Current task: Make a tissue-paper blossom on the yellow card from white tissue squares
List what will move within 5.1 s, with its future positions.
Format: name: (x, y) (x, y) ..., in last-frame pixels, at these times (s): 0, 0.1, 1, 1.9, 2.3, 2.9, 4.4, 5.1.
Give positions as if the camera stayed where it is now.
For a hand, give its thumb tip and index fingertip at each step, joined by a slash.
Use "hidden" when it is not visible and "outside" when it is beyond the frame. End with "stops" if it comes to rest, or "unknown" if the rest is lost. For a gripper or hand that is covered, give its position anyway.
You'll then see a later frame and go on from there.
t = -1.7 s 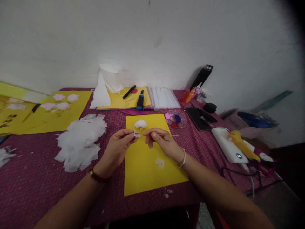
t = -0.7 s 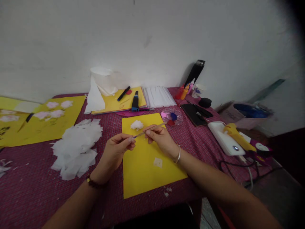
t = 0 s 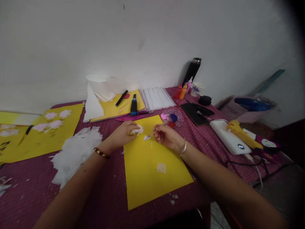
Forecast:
thin wooden paintbrush: (158, 130) (158, 127) (148, 130) (164, 127) (167, 126) (169, 125) (158, 140) (159, 135)
white tissue square: (147, 137) (146, 135) (138, 132) hidden hidden hidden hidden hidden
white tissue square: (162, 168) (162, 168) (162, 168) (162, 168) (162, 168) (154, 157) (146, 151) (147, 141)
left hand: (135, 134)/(141, 129) (137, 133)/(141, 130) (140, 128)/(139, 128) (160, 167)/(163, 158) (156, 160)/(152, 161) (152, 156)/(150, 158) (144, 158)/(148, 157) (139, 141)/(141, 131)
right hand: (155, 130)/(155, 129) (156, 127)/(156, 128) (143, 132)/(139, 134) (159, 125)/(159, 126) (162, 124)/(162, 125) (165, 123)/(164, 124) (155, 137)/(151, 139) (156, 133)/(156, 135)

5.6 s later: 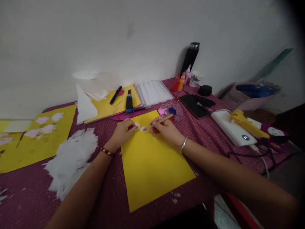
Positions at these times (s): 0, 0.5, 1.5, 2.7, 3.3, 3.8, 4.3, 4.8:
thin wooden paintbrush: (159, 122) (150, 124) (155, 129) (156, 131) (154, 139) stops
white tissue square: hidden hidden hidden (111, 161) (131, 144) (127, 147) (132, 146) (138, 150)
white tissue square: hidden hidden hidden (113, 169) (116, 176) stops
left hand: (137, 127)/(135, 130) (136, 127)/(136, 127) (87, 138)/(86, 140) (110, 160)/(108, 164) (132, 146)/(129, 144) (131, 147)/(130, 146) (129, 147)/(129, 145) (134, 155)/(139, 153)
right hand: (150, 123)/(152, 125) (143, 126)/(143, 129) (148, 130)/(149, 133) (148, 132)/(150, 135) (146, 142)/(142, 141) (144, 143)/(141, 145) (145, 144)/(141, 143) (147, 136)/(143, 141)

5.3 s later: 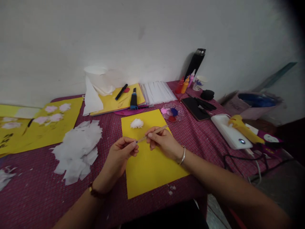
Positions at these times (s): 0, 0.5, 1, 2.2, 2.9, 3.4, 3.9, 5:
thin wooden paintbrush: (152, 134) (154, 135) (162, 120) (151, 125) (160, 121) (156, 129) (151, 136) (151, 137)
white tissue square: (137, 142) (145, 146) (147, 126) (140, 125) hidden hidden hidden hidden
white tissue square: (119, 164) (119, 164) (119, 164) (119, 164) (119, 164) (120, 149) (130, 141) (128, 143)
left hand: (137, 143)/(135, 143) (138, 147)/(140, 138) (141, 124)/(142, 126) (138, 122)/(138, 124) (120, 144)/(120, 143) (121, 151)/(116, 153) (133, 141)/(132, 140) (129, 139)/(127, 136)
right hand: (148, 133)/(147, 135) (153, 126)/(153, 133) (160, 115)/(159, 120) (149, 126)/(144, 126) (160, 117)/(158, 121) (154, 127)/(151, 130) (149, 136)/(144, 137) (147, 137)/(145, 136)

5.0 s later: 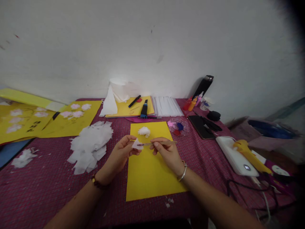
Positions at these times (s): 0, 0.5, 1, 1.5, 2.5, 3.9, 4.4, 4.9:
thin wooden paintbrush: (157, 144) (157, 142) (159, 145) (166, 136) (160, 136) (161, 139) (161, 139) (164, 141)
white tissue square: (137, 145) (141, 148) (145, 153) (153, 145) (147, 134) hidden hidden hidden
left hand: (137, 142)/(136, 139) (141, 151)/(141, 152) (142, 158)/(144, 159) (142, 135)/(148, 131) (146, 129)/(146, 131) (101, 143)/(99, 145) (105, 145)/(102, 149) (141, 137)/(137, 140)
right hand: (154, 143)/(151, 142) (155, 140)/(152, 145) (156, 143)/(155, 143) (164, 137)/(162, 137) (156, 136)/(153, 136) (158, 137)/(156, 140) (158, 136)/(156, 140) (161, 139)/(158, 141)

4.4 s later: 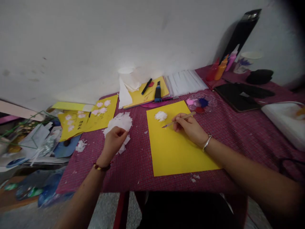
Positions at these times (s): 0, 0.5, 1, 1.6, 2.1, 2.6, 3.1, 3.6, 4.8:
thin wooden paintbrush: (179, 120) (181, 121) (179, 123) (180, 120) (178, 124) (178, 124) (181, 117) (178, 117) (171, 120)
white tissue square: hidden (158, 125) (159, 125) (159, 125) (167, 131) (166, 132) (170, 123) (164, 119) (160, 118)
left hand: (128, 131)/(126, 136) (157, 120)/(154, 124) (158, 122)/(154, 125) (158, 125)/(156, 123) (165, 139)/(170, 137) (165, 132)/(164, 136) (157, 124)/(161, 112) (166, 112)/(165, 110) (164, 112)/(164, 110)
right hand: (175, 117)/(174, 122) (178, 119)/(175, 122) (175, 122)/(171, 124) (177, 117)/(174, 120) (175, 119)/(173, 121) (173, 122)/(173, 125) (179, 114)/(178, 117) (171, 116)/(172, 118) (168, 121)/(163, 121)

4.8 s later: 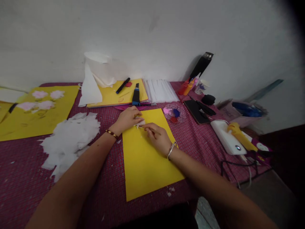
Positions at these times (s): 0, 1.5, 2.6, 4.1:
thin wooden paintbrush: (150, 129) (161, 131) (155, 139) (152, 148)
white tissue square: hidden (100, 143) (131, 144) (138, 145)
left hand: (142, 119)/(141, 117) (96, 145)/(95, 148) (134, 142)/(126, 148) (144, 151)/(140, 139)
right hand: (147, 130)/(141, 130) (156, 129)/(153, 132) (150, 139)/(146, 141) (144, 152)/(145, 151)

